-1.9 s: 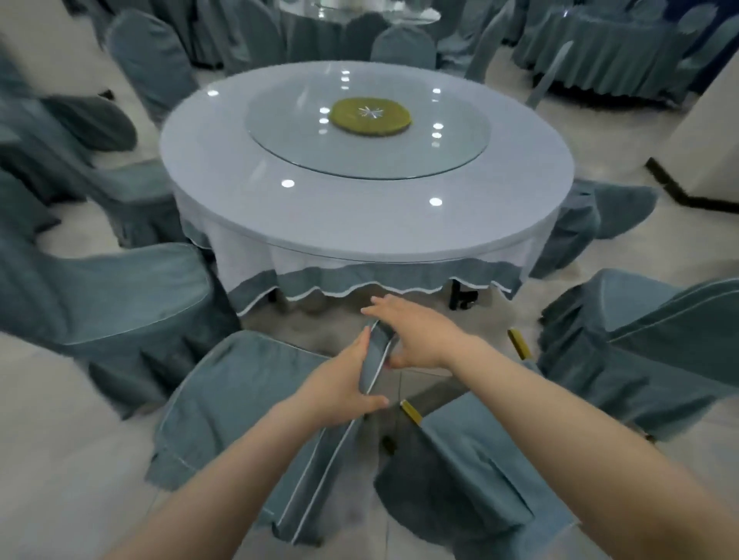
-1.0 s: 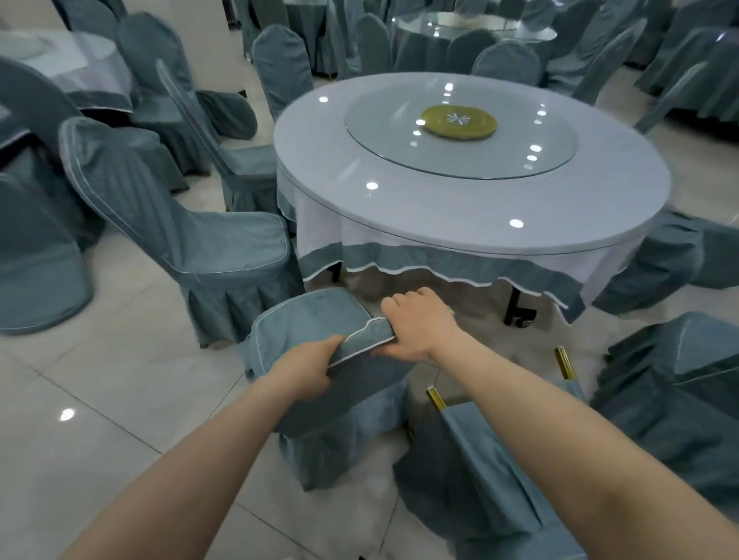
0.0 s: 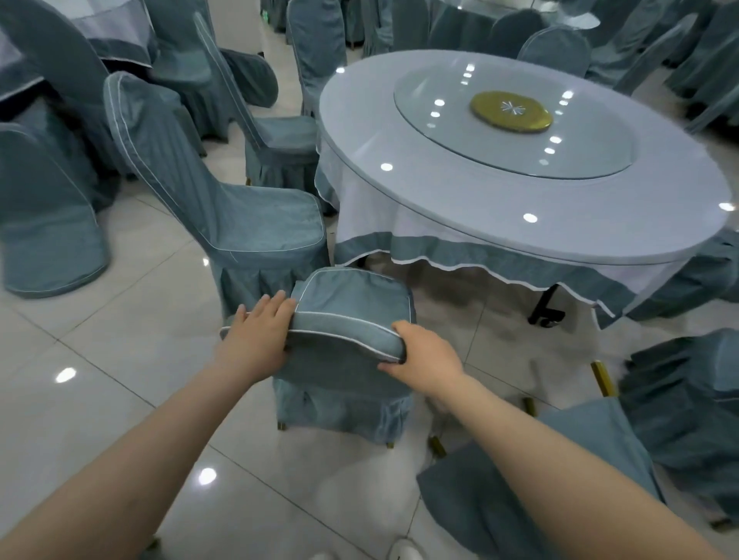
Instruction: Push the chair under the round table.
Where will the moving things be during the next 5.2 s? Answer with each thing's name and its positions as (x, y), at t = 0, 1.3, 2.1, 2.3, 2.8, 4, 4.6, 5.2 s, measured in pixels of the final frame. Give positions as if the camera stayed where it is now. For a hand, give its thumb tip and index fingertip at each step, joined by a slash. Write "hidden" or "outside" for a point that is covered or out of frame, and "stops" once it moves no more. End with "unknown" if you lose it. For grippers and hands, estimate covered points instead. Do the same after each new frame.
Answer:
gray-green covered banquet chair: (341, 352) (322, 354) stops
gray-green covered banquet chair: (537, 485) (537, 485) (537, 485) (537, 485) (537, 485) (537, 485) (537, 485) (559, 485)
left hand: (287, 341)/(293, 295) (440, 401)/(428, 327) (697, 482)/(685, 419) (715, 486)/(712, 432) outside outside outside outside
right hand: (378, 363)/(394, 345) (470, 423)/(486, 362) outside outside outside outside outside outside

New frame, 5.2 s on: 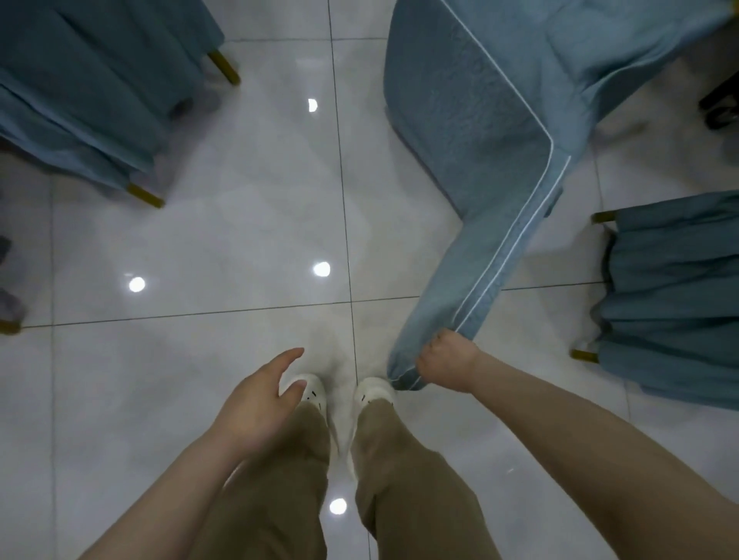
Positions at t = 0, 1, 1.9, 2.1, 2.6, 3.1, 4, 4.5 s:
gray-green covered banquet chair: (514, 139) (495, 88) (515, 131) (527, 140) (552, 147) (545, 99) outside outside
left hand: (303, 375)/(303, 340) (52, 220)/(24, 90) unknown
right hand: (436, 362)/(433, 356) outside unknown

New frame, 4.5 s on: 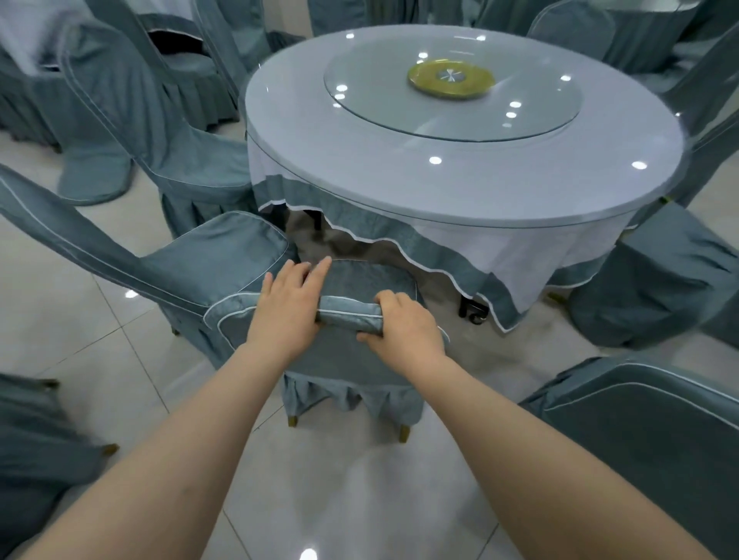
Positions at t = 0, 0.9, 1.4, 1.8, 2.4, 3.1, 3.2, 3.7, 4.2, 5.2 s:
gray-green covered banquet chair: (346, 346) (318, 323) stops
gray-green covered banquet chair: (641, 445) (641, 445) (641, 445) (660, 495) (666, 480) (620, 424) (602, 414) (570, 388) (582, 388) (512, 359)
left hand: (311, 314)/(320, 254) (451, 496)/(443, 396) outside outside outside outside outside outside outside outside
right hand: (358, 331)/(377, 303) (583, 537)/(649, 474) outside outside outside outside outside outside outside outside

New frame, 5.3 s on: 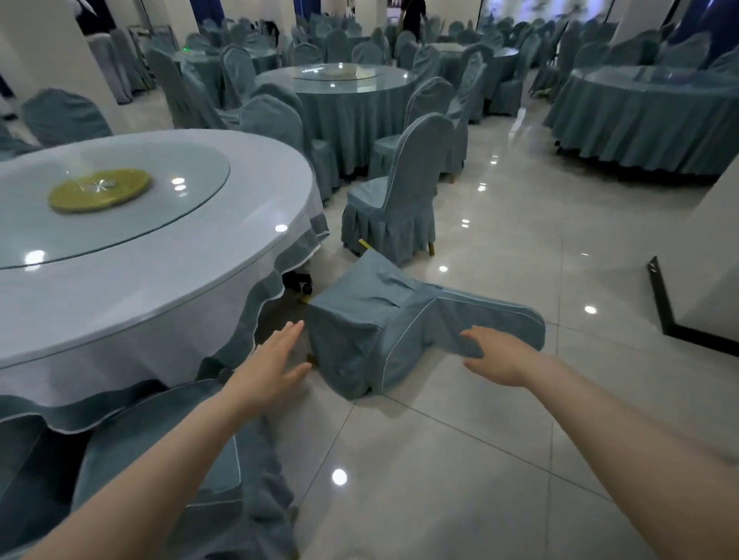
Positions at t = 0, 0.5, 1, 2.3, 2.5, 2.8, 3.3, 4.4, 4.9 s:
gray-green covered banquet chair: (398, 323) (398, 323) (398, 323) (398, 323) (398, 323) (398, 323) (402, 314) (437, 304) (445, 302)
left hand: (312, 361)/(303, 314) (391, 268)/(375, 240) (455, 236)/(435, 215) (515, 280)/(495, 284) (538, 293)/(520, 300) (564, 320)/(547, 330) (563, 354)/(547, 364) (599, 317)/(581, 334) (594, 301)/(576, 301)
right hand: (463, 358)/(460, 328) (525, 262)/(514, 249) (560, 229)/(550, 220) (526, 261)/(513, 266) (534, 275)/(523, 283) (543, 298)/(534, 311) (533, 322)/(523, 325) (560, 291)/(561, 298) (557, 252)/(553, 256)

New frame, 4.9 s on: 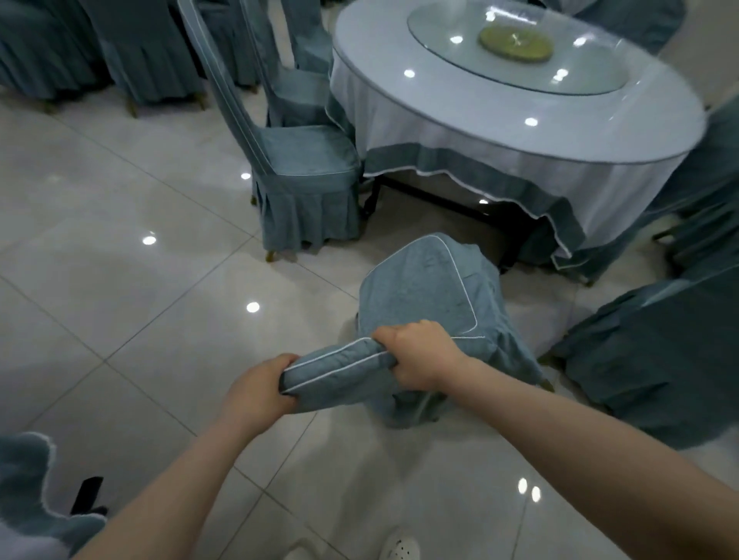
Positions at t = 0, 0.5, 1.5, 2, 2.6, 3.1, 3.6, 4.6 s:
gray-green covered banquet chair: (421, 329) (442, 336) (493, 337) (463, 331) (423, 302) (420, 276) (418, 263) (424, 272)
left hand: (298, 400)/(304, 369) (417, 337)/(419, 325) (557, 315)/(573, 298) (543, 302)/(540, 295) (465, 251)/(479, 232) (451, 203)/(466, 191) (448, 191)/(461, 190) (681, 223)/(677, 192)
right hand: (391, 360)/(381, 347) (513, 335)/(504, 312) (636, 332)/(645, 322) (593, 336)/(610, 327) (524, 280)/(538, 269) (501, 234)/(514, 227) (491, 221)/(504, 217) (725, 245)/(722, 224)

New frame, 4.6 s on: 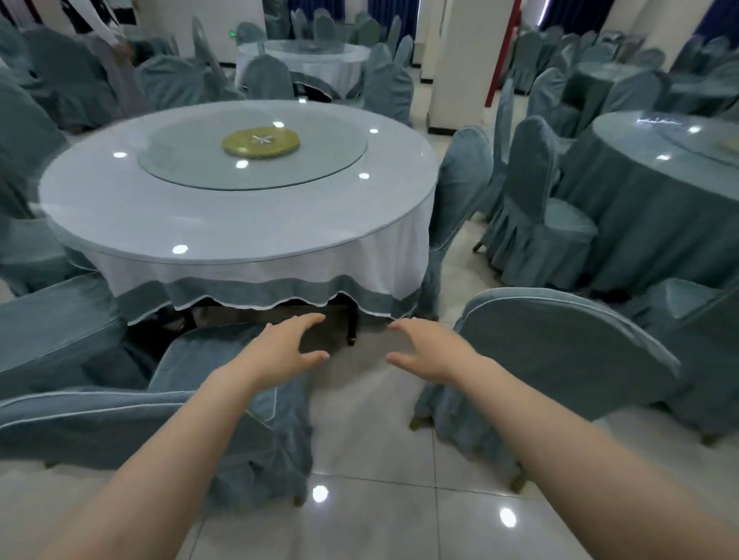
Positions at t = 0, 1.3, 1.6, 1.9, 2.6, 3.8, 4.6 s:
gray-green covered banquet chair: (537, 375) (497, 383) (493, 387) (485, 393) (458, 416) (437, 372) (426, 362)
left hand: (327, 352)/(324, 311) (539, 322)/(529, 299) (544, 341)/(530, 319) (557, 363)/(538, 345) (604, 425)/(575, 422) (549, 338)/(532, 342) (537, 332)/(523, 324)
right hand: (385, 352)/(388, 320) (622, 357)/(608, 341) (636, 368)/(623, 355) (645, 380)/(626, 365) (645, 390)/(645, 373) (586, 296)/(579, 288) (555, 291)/(559, 272)

